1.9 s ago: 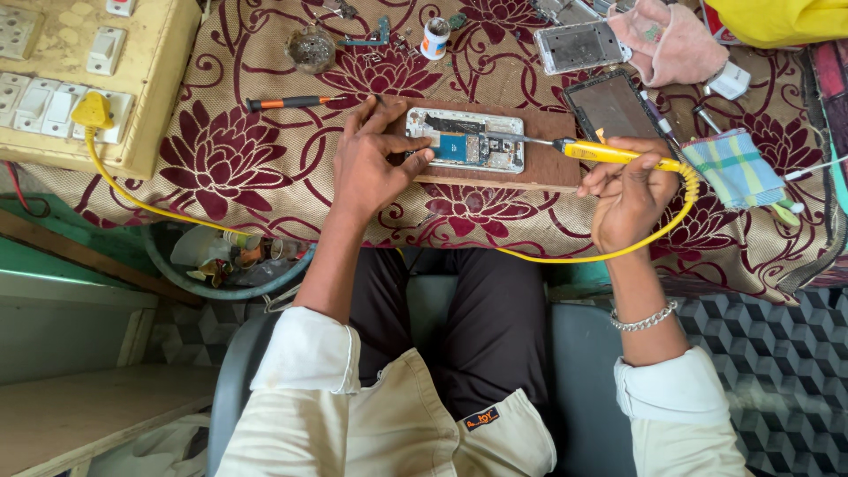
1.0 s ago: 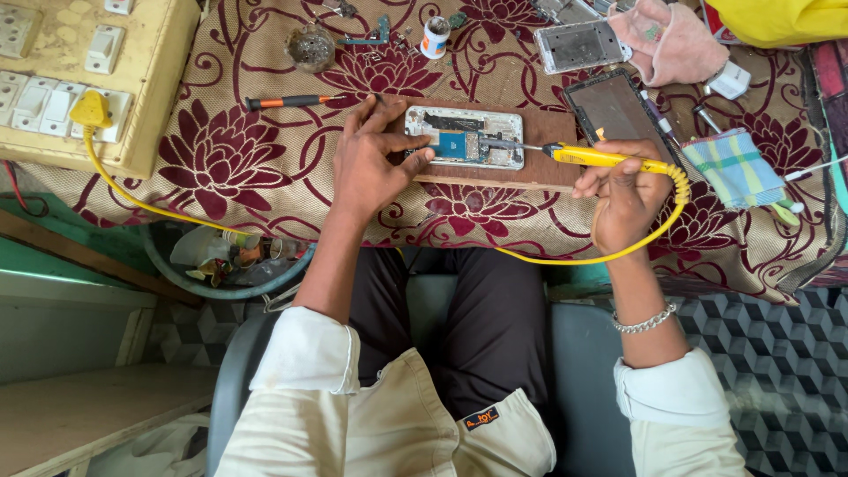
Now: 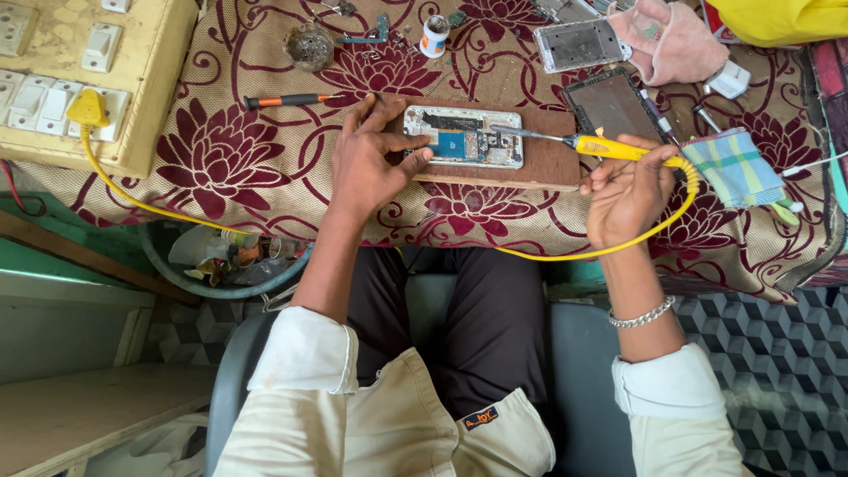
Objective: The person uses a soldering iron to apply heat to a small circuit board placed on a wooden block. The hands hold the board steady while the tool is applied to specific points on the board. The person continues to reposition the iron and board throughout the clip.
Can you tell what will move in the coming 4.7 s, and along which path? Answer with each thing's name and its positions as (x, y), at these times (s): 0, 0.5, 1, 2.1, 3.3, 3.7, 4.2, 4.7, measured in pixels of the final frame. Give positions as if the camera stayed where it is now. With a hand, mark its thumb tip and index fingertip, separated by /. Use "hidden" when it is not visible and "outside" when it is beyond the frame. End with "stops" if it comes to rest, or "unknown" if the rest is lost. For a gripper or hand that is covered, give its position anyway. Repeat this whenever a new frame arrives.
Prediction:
right hand: (674, 151)/(625, 142) (662, 151)/(610, 145) stops

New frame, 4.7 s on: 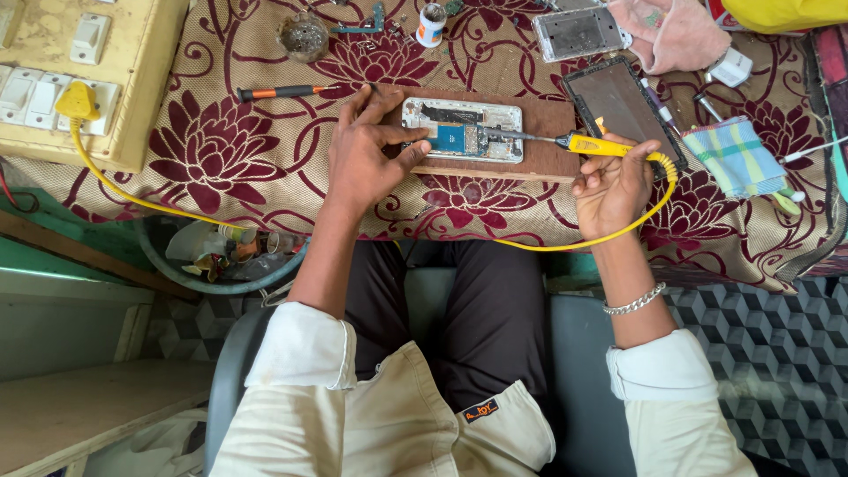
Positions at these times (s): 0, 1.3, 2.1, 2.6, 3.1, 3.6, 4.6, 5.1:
right hand: (659, 144)/(608, 140) (655, 134)/(612, 137) (636, 120)/(612, 131) (648, 122)/(612, 131) (642, 123)/(611, 133) (639, 125)/(611, 135) (649, 128)/(616, 135) (650, 127)/(617, 136)

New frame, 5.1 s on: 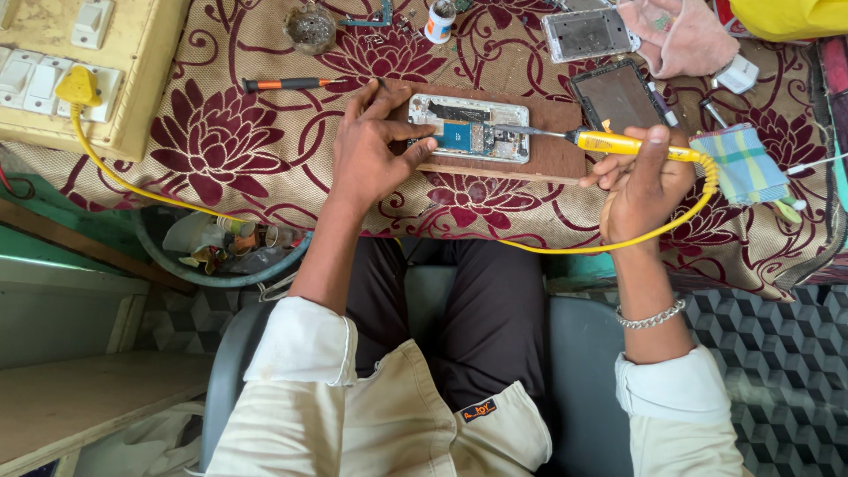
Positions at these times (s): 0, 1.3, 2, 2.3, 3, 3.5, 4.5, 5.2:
right hand: (662, 131)/(627, 138) (661, 132)/(630, 144) (655, 135)/(627, 145) (653, 136)/(624, 143) (661, 135)/(628, 140) (660, 135)/(623, 138) (661, 133)/(623, 138) (685, 134)/(635, 139)

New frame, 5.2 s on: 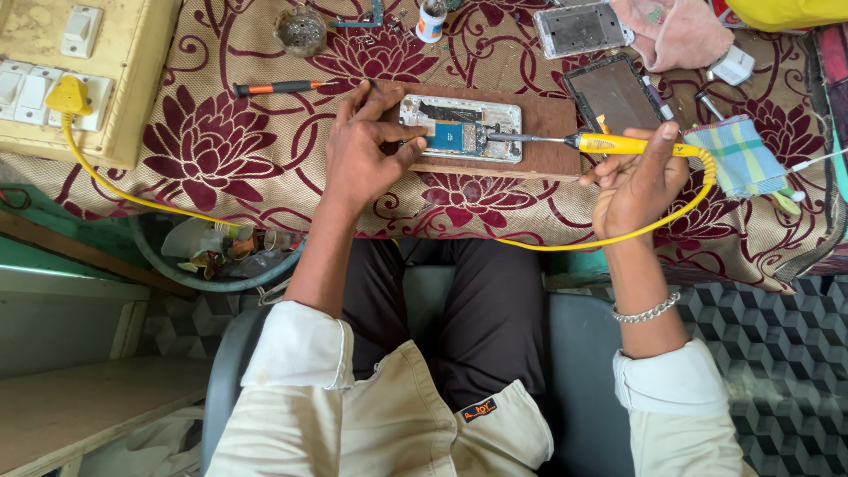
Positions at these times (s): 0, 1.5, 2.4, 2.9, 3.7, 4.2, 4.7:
yellow soldering iron: (603, 143) (592, 143) (585, 141) (578, 149) stops
right hand: (677, 130)/(628, 136) (660, 124)/(614, 136) (640, 128)/(604, 137) (625, 139)/(602, 147) (617, 143)/(599, 146) (609, 147)/(595, 149) (608, 150)/(595, 149)

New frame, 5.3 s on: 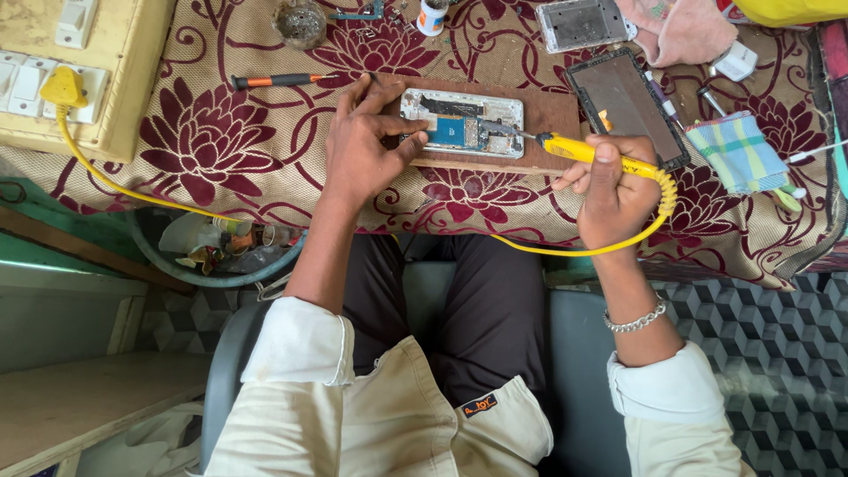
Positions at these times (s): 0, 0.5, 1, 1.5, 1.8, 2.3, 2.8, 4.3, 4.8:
yellow soldering iron: (572, 148) (588, 147) (583, 147) (582, 147) (586, 147) (585, 146) (582, 148) (582, 148) (604, 135)
right hand: (609, 148)/(597, 145) (635, 143)/(615, 143) (624, 145)/(609, 144) (622, 145)/(608, 143) (627, 147)/(611, 145) (626, 146)/(610, 144) (623, 146)/(606, 144) (626, 145)/(606, 144) (670, 136)/(625, 134)

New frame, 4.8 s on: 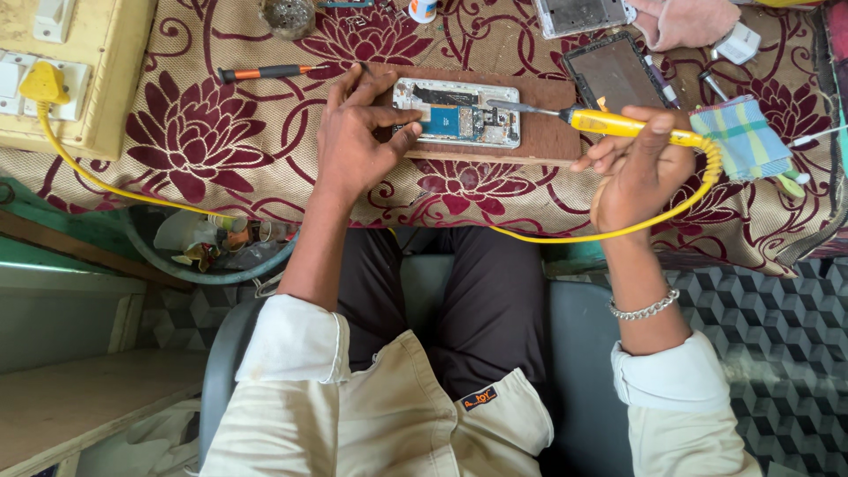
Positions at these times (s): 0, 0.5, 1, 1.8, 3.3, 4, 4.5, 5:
yellow soldering iron: (599, 122) (586, 129) (581, 131) (583, 130) (597, 125) (597, 121) (593, 130) (589, 131)
right hand: (667, 122)/(621, 121) (644, 128)/(611, 128) (628, 134)/(606, 127) (632, 136)/(608, 130) (677, 121)/(623, 119) (674, 127)/(620, 116) (666, 131)/(616, 125) (661, 131)/(608, 125)

